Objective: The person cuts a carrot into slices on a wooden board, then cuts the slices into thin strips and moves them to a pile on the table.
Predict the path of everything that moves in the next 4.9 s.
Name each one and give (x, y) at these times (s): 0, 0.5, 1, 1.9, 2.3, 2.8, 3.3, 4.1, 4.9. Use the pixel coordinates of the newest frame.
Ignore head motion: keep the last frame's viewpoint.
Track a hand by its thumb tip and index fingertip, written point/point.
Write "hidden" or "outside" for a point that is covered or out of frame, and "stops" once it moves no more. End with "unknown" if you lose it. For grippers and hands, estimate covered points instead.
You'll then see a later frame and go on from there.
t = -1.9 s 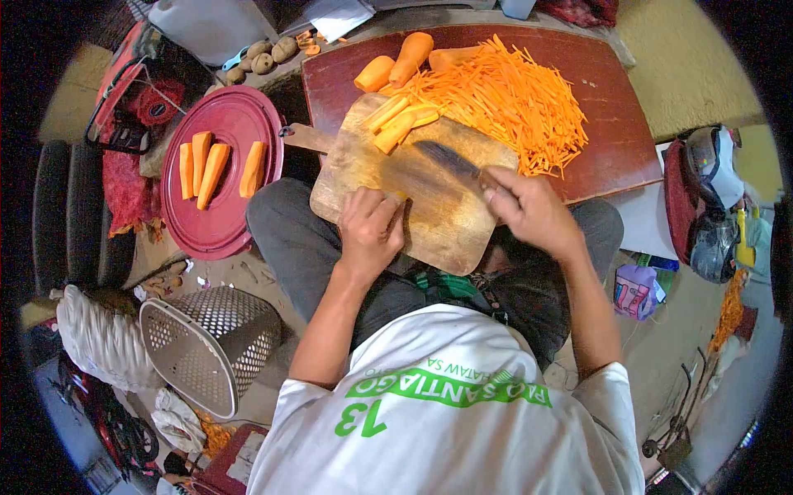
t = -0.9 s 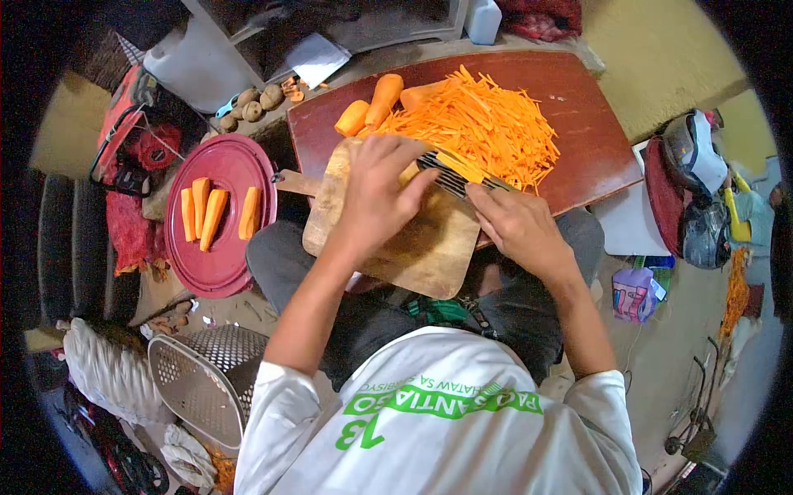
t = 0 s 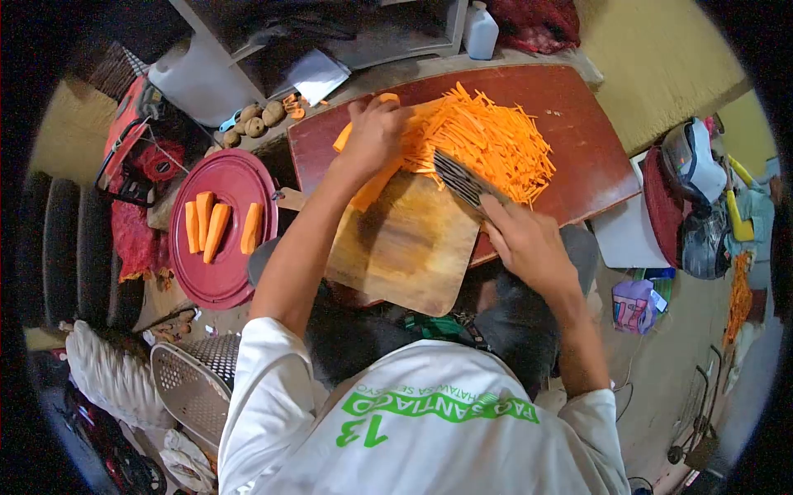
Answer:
cleaver with striped blade: (471, 187) (439, 260) (445, 251) (428, 254) (438, 278) (446, 268) (437, 282) (422, 271) (415, 268)
carrot slab: (368, 194) (372, 191) (391, 233) (400, 243) (399, 246) (409, 253) (402, 258) stops
left hand: (403, 127)/(406, 114) (365, 211)/(362, 186) (396, 254)/(388, 232) (403, 271)/(402, 252) (406, 279)/(400, 257) (408, 282)/(407, 259) (411, 283)/(410, 261) (404, 290)/(410, 273) (404, 289)/(407, 273)
right hand: (494, 227)/(488, 200) (456, 297)/(453, 269) (461, 286)/(458, 262) (450, 287)/(444, 268) (461, 311)/(456, 291) (468, 303)/(461, 272) (457, 322)/(453, 292) (444, 313)/(442, 287) (439, 313)/(435, 287)

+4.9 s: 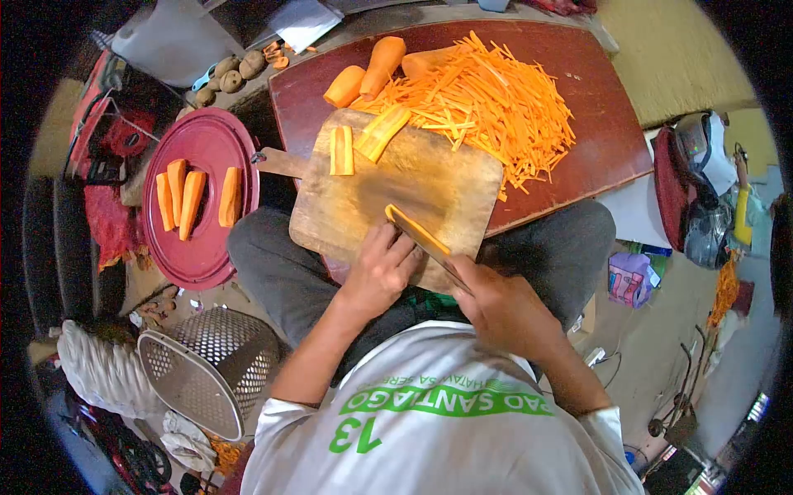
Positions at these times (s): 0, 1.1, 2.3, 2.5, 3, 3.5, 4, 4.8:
cleaver with striped blade: (429, 245) (415, 236) (401, 223) (417, 243) (403, 230) (416, 239) (411, 240) (422, 231)
carrot slab: (411, 229) (405, 223) (393, 215) (411, 232) (394, 218) (410, 228) stops
right hand: (456, 298)/(452, 268) (441, 277)/(437, 250) (425, 256)/(421, 232) (444, 282)/(442, 261) (422, 257)/(417, 232) (439, 273)/(436, 241) (439, 277)/(435, 253) (446, 262)/(439, 233)

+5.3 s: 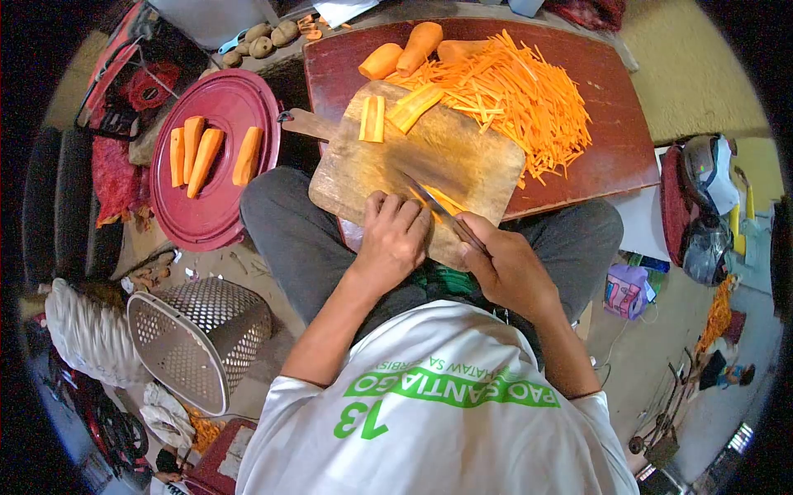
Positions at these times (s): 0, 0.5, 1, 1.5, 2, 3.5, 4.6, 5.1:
cleaver with striped blade: (441, 212) (445, 216) (453, 221) (466, 195) (520, 100) (455, 178) (467, 184) (467, 184)
carrot slab: (436, 202) (441, 203) (441, 205) (460, 181) hidden hidden hidden hidden
left hand: (424, 239)/(428, 213) (423, 241)/(427, 214) (418, 226)/(421, 211) (407, 207)/(405, 204) (415, 206)/(417, 199) (417, 207)/(422, 197) (420, 207)/(417, 203) (417, 209)/(420, 196)
right hand: (467, 248)/(463, 221) (466, 252)/(461, 228) (475, 260)/(471, 232) (501, 232)/(493, 207) (550, 127)/(547, 111) (488, 224)/(484, 189) (586, 322)/(599, 307) (556, 302)/(563, 273)

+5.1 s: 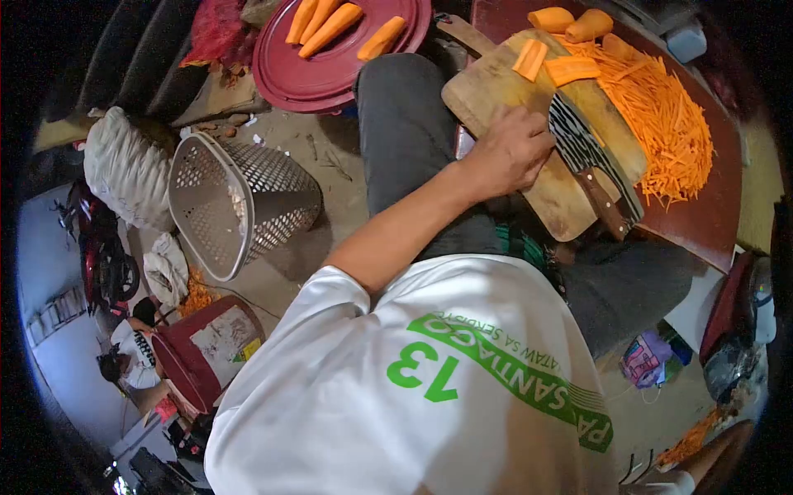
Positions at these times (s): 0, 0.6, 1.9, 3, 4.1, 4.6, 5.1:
left hand: (542, 157)/(552, 145) (545, 158)/(554, 145) (545, 142)/(559, 127) stops
right hand: (640, 306)/(663, 278) (628, 296)/(656, 261) (590, 208)/(612, 179) (318, 307)/(332, 282) (358, 283)/(360, 266) (481, 244)/(476, 228) (594, 230)/(605, 210)

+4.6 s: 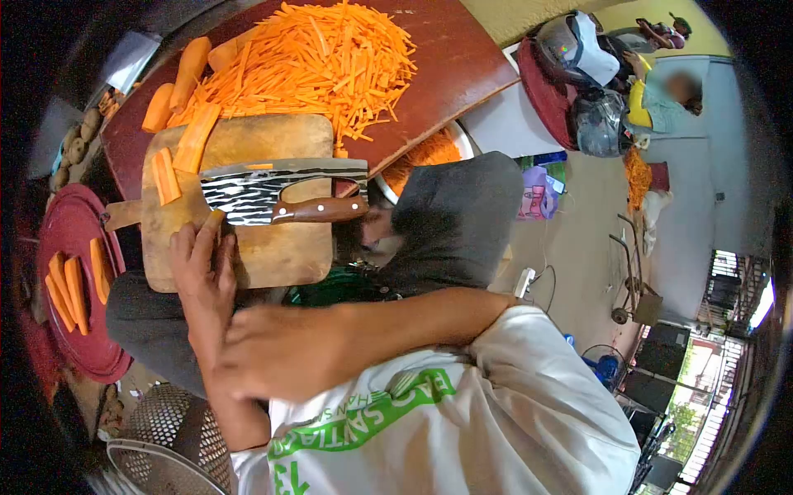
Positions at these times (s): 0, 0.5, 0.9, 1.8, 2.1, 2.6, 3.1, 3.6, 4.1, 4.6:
cleaver with striped blade: (280, 192) (280, 192) (274, 187) (285, 197) (294, 196) (313, 114) (304, 121) (293, 142) (289, 192) (289, 197)
carrot slab: (197, 139) (197, 139) (197, 139) (203, 121) (203, 131) (206, 130) (215, 150) (257, 201) (276, 203) (273, 201)
left hand: (226, 237)/(218, 213) (227, 237)/(217, 217) (227, 241)/(217, 220) (214, 162)/(209, 136) (194, 169)/(184, 153) (199, 167)/(186, 147) (222, 184)/(204, 160) (266, 233)/(248, 205) (288, 232)/(265, 206) (287, 232)/(264, 205)
right hand: (256, 392)/(244, 382) (322, 254)/(308, 232) (303, 235)/(277, 208) (318, 236)/(301, 208) (319, 235)/(314, 207) (325, 143)/(325, 125) (318, 150)/(312, 121) (317, 173)/(304, 140) (320, 228)/(301, 194) (326, 231)/(311, 193)

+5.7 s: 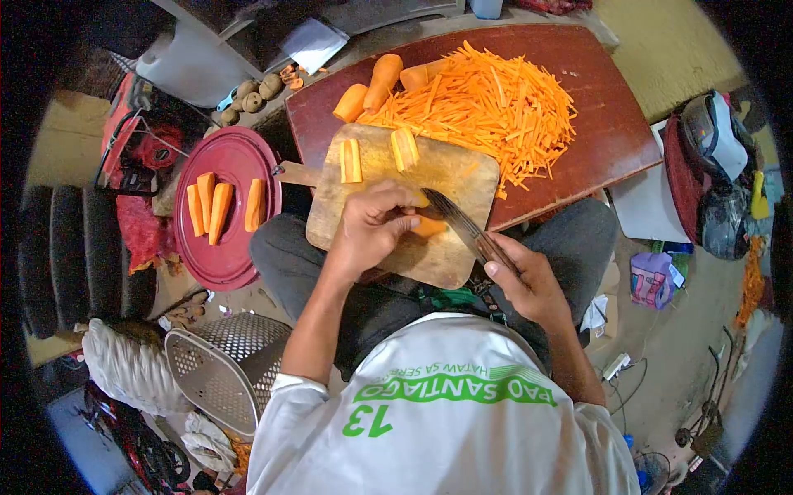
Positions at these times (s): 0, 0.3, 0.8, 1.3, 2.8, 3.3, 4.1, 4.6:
cleaver with striped blade: (467, 230) (451, 234) (434, 237) (445, 240) (441, 234) (442, 226) (435, 235) (441, 228)
carrot slab: (425, 224) (410, 212) stops
left hand: (419, 228)/(425, 201) (403, 220)/(406, 203) (416, 230)/(398, 201) (412, 224)/(393, 197) (416, 227)/(395, 205) (412, 232)/(389, 205) stops
right hand: (487, 268)/(484, 239) (473, 272)/(469, 241) (459, 283)/(459, 248) (474, 284)/(467, 247) (451, 262)/(447, 237) (465, 264)/(462, 242) (467, 282)/(463, 248) (470, 272)/(471, 241)

